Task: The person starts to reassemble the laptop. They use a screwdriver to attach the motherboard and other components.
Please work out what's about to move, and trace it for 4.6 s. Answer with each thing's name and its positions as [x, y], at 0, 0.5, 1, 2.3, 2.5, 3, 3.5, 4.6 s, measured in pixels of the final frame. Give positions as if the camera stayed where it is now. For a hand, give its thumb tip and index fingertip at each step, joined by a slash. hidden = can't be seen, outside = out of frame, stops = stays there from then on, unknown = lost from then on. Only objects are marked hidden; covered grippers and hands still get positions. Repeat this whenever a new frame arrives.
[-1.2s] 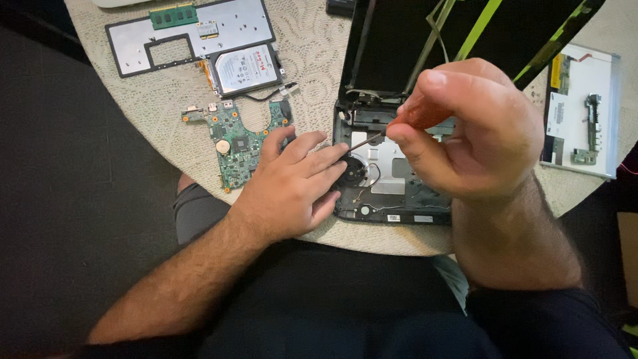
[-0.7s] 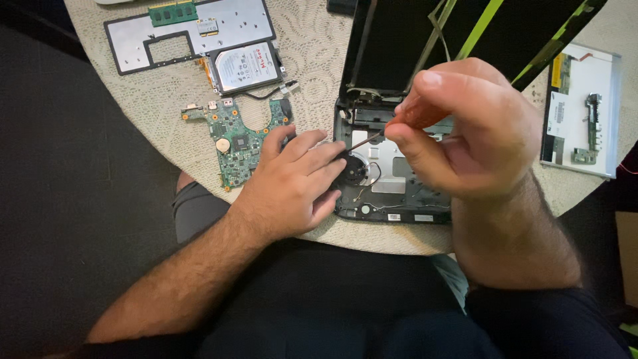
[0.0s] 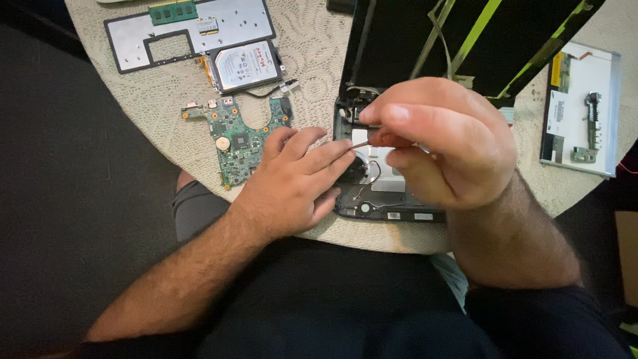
red-handled screwdriver: [384, 138] [390, 134] [380, 136] [390, 120] [378, 118] [387, 127] [381, 125] [387, 126]
left hand: [336, 188]/[352, 154] [336, 191]/[328, 171] [337, 191]/[336, 170] [391, 133]/[379, 126] [370, 122]/[390, 112] [379, 139]/[391, 130] [374, 132]/[379, 124] [378, 141]/[372, 132]
right hand: [399, 148]/[390, 113] [385, 149]/[420, 108] [383, 144]/[397, 118] [372, 132]/[415, 107] [395, 113]/[400, 90] [390, 133]/[412, 122] [395, 125]/[398, 105] [361, 150]/[395, 135]

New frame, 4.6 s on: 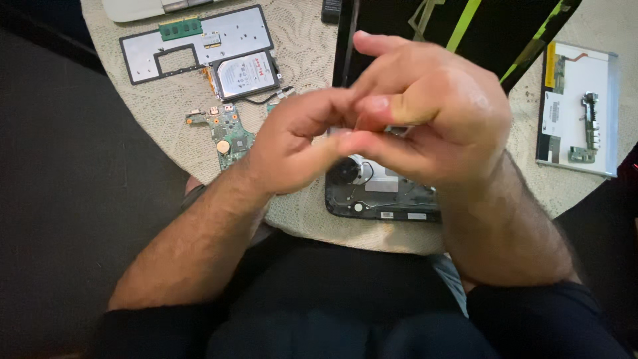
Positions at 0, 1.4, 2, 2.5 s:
red-handled screwdriver: [364, 124] [366, 119] [371, 112] [371, 117]
left hand: [358, 138]/[355, 131] [364, 138]/[362, 129] [366, 128]/[361, 126] [370, 137]/[365, 134]
right hand: [337, 145]/[369, 132] [350, 133]/[375, 116] [342, 117]/[382, 103] [366, 115]/[386, 112]

